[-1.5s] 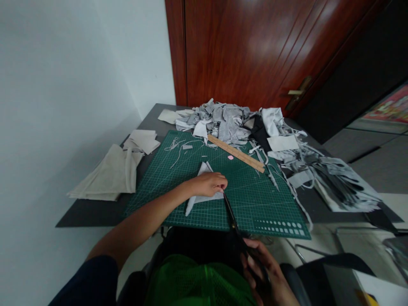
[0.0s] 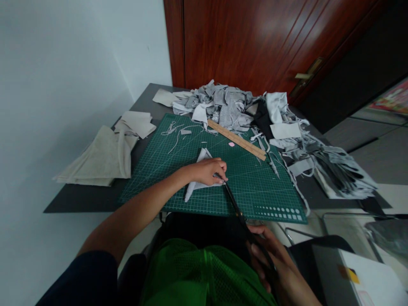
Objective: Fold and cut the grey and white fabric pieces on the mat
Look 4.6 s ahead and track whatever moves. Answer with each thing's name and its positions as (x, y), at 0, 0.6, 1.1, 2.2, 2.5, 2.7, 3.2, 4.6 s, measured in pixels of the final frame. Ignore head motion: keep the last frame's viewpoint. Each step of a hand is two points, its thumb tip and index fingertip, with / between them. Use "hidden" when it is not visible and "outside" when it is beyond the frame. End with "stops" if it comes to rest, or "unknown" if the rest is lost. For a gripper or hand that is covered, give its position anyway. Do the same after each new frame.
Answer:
large black scissors: (244, 223) (242, 221) (241, 220) (241, 221) (242, 218) (241, 217) (239, 214) (237, 215)
left hand: (221, 183)/(226, 184) (222, 183)/(226, 183) (222, 184)/(226, 184) (222, 184)/(226, 183) (221, 184)/(226, 183) (221, 184)/(226, 183) (221, 184)/(231, 179) (220, 184)/(232, 176)
right hand: (253, 243)/(248, 231) (249, 243)/(245, 228) (248, 243)/(242, 223) (248, 242)/(242, 224) (249, 234)/(244, 222) (244, 231)/(241, 219) (242, 228)/(238, 217) (239, 229)/(237, 216)

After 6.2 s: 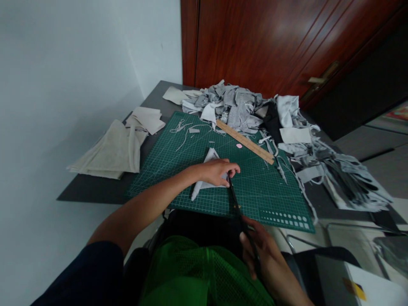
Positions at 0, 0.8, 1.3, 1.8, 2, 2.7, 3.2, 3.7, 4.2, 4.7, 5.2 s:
large black scissors: (240, 216) (241, 210) (241, 210) (245, 209) (245, 208) (241, 204) stops
left hand: (227, 186)/(238, 177) (225, 181)/(231, 169) (223, 174)/(226, 173) (222, 175)/(229, 173) (222, 175)/(229, 173) (222, 176)/(230, 170) (223, 176)/(226, 172) stops
right hand: (241, 232)/(240, 218) (242, 225)/(239, 214) (244, 223)/(241, 212) (248, 222)/(244, 212) (246, 222)/(243, 213) (243, 216)/(242, 207) (244, 219)/(242, 208) stops

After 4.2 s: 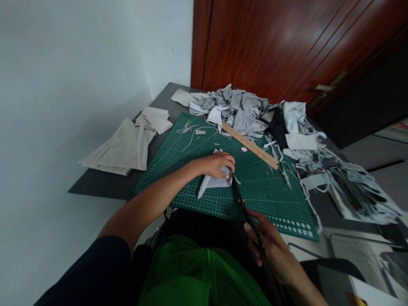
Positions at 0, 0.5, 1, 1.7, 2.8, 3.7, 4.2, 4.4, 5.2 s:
large black scissors: (244, 210) (244, 210) (244, 210) (244, 205) (243, 205) (245, 210) (247, 218) stops
folded light grey fabric piece: (215, 174) (216, 175) (215, 174) (215, 174) (215, 175) (217, 183) (220, 193) stops
left hand: (227, 178)/(232, 175) (226, 178)/(232, 174) (226, 178)/(232, 174) (226, 177)/(232, 169) (226, 178)/(231, 171) (228, 187)/(232, 175) (233, 200)/(239, 180) (231, 184)/(229, 180) (230, 184)/(232, 182)
right hand: (245, 223)/(243, 212) (246, 224)/(243, 212) (246, 224)/(244, 212) (244, 214)/(242, 206) (243, 216)/(241, 207) (247, 221)/(245, 213) (253, 234)/(248, 223) (253, 235)/(248, 224) (250, 233)/(247, 223)

